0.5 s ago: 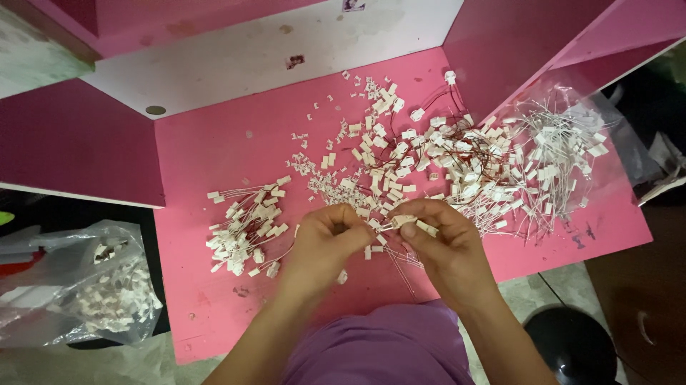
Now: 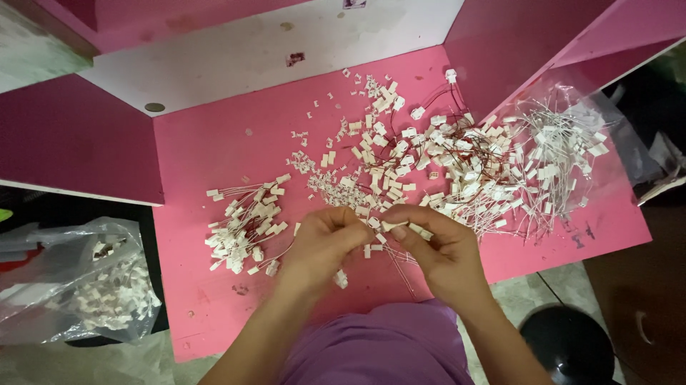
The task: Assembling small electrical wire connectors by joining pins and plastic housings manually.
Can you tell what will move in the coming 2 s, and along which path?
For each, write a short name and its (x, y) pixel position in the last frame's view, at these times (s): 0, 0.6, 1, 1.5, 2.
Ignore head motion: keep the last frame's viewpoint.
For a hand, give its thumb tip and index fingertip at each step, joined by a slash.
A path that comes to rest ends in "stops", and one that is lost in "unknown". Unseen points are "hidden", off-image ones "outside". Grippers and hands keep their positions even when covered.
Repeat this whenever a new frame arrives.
red wire assembly with white connectors: (379, 228) (379, 228) (381, 226) (376, 227) (386, 245)
left hand: (368, 233)/(367, 239) (373, 232)/(372, 238) (371, 229)/(373, 232) (335, 198)/(336, 199) (331, 209)/(338, 205)
right hand: (398, 232)/(389, 217) (392, 233)/(384, 217) (394, 230)/(387, 213) (414, 212)/(401, 212) (408, 233)/(398, 233)

